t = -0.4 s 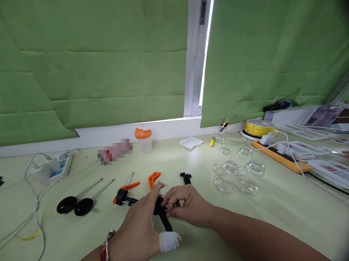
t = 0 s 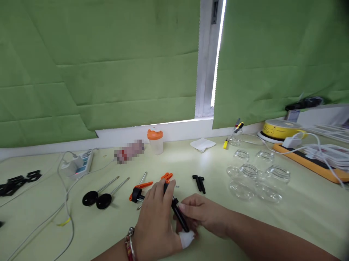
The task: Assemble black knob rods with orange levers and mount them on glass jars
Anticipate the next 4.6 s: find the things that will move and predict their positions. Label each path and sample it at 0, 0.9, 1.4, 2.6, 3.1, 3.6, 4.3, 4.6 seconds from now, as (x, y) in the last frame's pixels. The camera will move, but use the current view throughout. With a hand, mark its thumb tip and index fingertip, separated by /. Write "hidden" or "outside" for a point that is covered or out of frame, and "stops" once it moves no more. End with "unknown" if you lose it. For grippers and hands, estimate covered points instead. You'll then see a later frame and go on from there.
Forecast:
black knob rod assembly with orange lever: (174, 204) (136, 174) (126, 195) (123, 192) stops
black knob with metal rod: (108, 197) (108, 197) (108, 197) (99, 203) (101, 192) (163, 189) (180, 192) (178, 194)
orange lever: (168, 176) (168, 176) (168, 176) (163, 182) (165, 177) (201, 179) (209, 182) (207, 182)
left hand: (187, 228)/(176, 181) (140, 172)/(141, 168) (125, 188)/(128, 183) (102, 199)/(106, 191) (103, 193)/(104, 191) (159, 189)/(161, 189) (169, 200)/(172, 189) (168, 201)/(172, 191)
right hand: (178, 208)/(180, 222) (188, 184)/(184, 180) (201, 173)/(199, 173) (164, 184)/(170, 190) (168, 179)/(170, 186) (202, 175)/(200, 178) (206, 178)/(201, 180) (206, 179)/(197, 175)

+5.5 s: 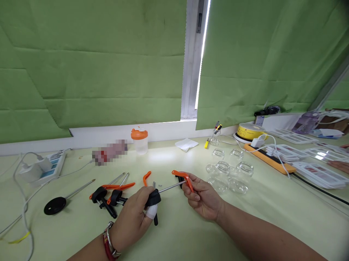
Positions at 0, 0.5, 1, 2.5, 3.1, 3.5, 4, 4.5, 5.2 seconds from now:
black knob with metal rod: (156, 195) (157, 197) (157, 204) (161, 220) (138, 185) (140, 187) (143, 189) (158, 203) (164, 214)
orange lever: (185, 178) (176, 189) (171, 197) (166, 216) (144, 179) (147, 183) (149, 183) (164, 196) (166, 206)
thin metal spring: (155, 185) (155, 185) (155, 185) (155, 185) (155, 185) (155, 185) (151, 197) (154, 197) (161, 197)
left hand: (152, 204)/(157, 193) (153, 206)/(158, 191) (162, 207)/(164, 197) (157, 207)/(169, 205) (130, 175)/(139, 174) (134, 177)/(142, 178) (138, 178)/(147, 178) (151, 189)/(163, 188) (161, 199)/(169, 210)
right hand: (188, 183)/(180, 173) (183, 193)/(175, 183) (179, 208)/(171, 191) (177, 236)/(163, 205) (170, 204)/(159, 200) (159, 205)/(156, 204) (157, 215)/(154, 215) outside (164, 189)/(164, 187)

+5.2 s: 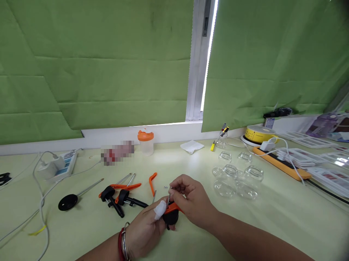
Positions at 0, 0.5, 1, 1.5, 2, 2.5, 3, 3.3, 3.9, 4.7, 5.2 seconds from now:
black knob with metal rod: (171, 215) (167, 211) (178, 227) (158, 189) (156, 187) (153, 186) (154, 190) (154, 192) (155, 192) (160, 186) (158, 189)
orange lever: (173, 207) (162, 205) (161, 191) (161, 180) (159, 177) (157, 175) (158, 177) (158, 179) (157, 179) hidden hidden
black plastic handle sleeve: (189, 184) (189, 184) (189, 184) (189, 184) (189, 176) (177, 193) (177, 196) (175, 200) (171, 200) (170, 217) (169, 222)
thin metal spring: (169, 198) (167, 200) (166, 201) (165, 203) (163, 200) (160, 198) hidden hidden hidden hidden hidden
left hand: (168, 200)/(176, 212) (160, 194)/(169, 194) (179, 221)/(183, 205) (161, 191)/(164, 193) (158, 187)/(162, 188) (156, 185)/(160, 187) (164, 198)/(162, 188) (166, 198)/(162, 188) (163, 197)/(158, 180) (171, 226)/(156, 173) (173, 232)/(164, 179)
right hand: (171, 191)/(171, 189) (165, 223)/(159, 207) (170, 227)/(163, 220) (190, 181)/(194, 184) (190, 180)/(191, 179) (175, 199)/(172, 194) (174, 200)/(171, 197) (173, 205)/(170, 202) (172, 206)/(161, 199) (164, 210)/(163, 202) (163, 212)/(160, 211)

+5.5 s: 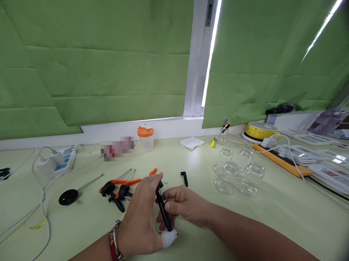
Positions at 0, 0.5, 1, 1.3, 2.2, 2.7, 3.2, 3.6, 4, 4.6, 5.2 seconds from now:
black knob with metal rod: (159, 188) (160, 217) (161, 221) (161, 220) (162, 222) (162, 223) (162, 224) stops
orange lever: (153, 173) (143, 232) (145, 233) (144, 232) (145, 233) stops
tiny metal pin: (166, 183) (166, 182) (171, 183) (174, 184) (164, 206) hidden hidden hidden hidden hidden hidden
left hand: (169, 225)/(161, 175) (161, 205)/(169, 189) (164, 201)/(172, 194) (164, 196)/(171, 194) (164, 200)/(170, 208) (164, 203)/(169, 210) (165, 210)/(172, 208) (167, 212)/(174, 205) stops
right hand: (166, 203)/(160, 206) (170, 186)/(171, 190) (173, 187)/(173, 190) (177, 189)/(174, 186) (165, 211)/(162, 209) (165, 217)/(164, 209) (168, 225)/(167, 212) (167, 224)/(165, 217) (166, 227)/(164, 217) (170, 229)/(167, 217) (168, 231)/(166, 216)

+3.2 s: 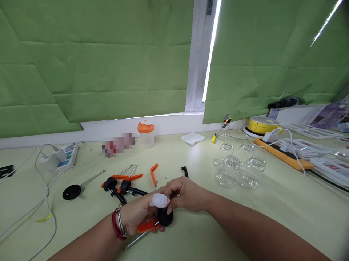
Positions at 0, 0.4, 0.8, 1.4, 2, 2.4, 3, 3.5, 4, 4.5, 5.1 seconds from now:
left hand: (166, 203)/(173, 202) (168, 205)/(175, 199) (168, 206)/(175, 201) (168, 208)/(176, 201) (168, 205)/(176, 199) (168, 203)/(176, 200) (166, 200)/(174, 199) (167, 199)/(174, 198) (166, 197)/(174, 199) stops

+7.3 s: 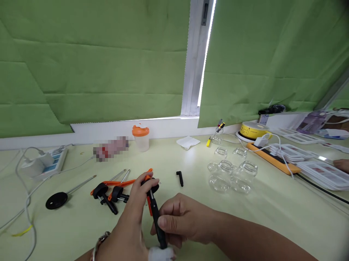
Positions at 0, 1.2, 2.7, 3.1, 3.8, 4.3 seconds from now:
black knob with metal rod: (153, 188) (82, 189) (81, 192) stops
black knob with metal rod: (63, 197) hidden (59, 202) (83, 164) (157, 192) (158, 198)
orange lever: (149, 204) (94, 182) stops
orange lever: (148, 173) (148, 173) (149, 170) (177, 169) (185, 175) (174, 194)
black plastic handle sleeve: (159, 231) (88, 201) (96, 201) stops
left hand: (163, 245)/(156, 183) (81, 186)/(89, 181) (62, 196)/(64, 195) (93, 169)/(89, 164) (161, 197)/(163, 191) (167, 203)/(167, 190)
right hand: (160, 219)/(161, 233) (161, 207)/(151, 200) (150, 181)/(150, 182) (180, 177)/(177, 173) (189, 183)/(184, 180) (182, 202)/(178, 200)

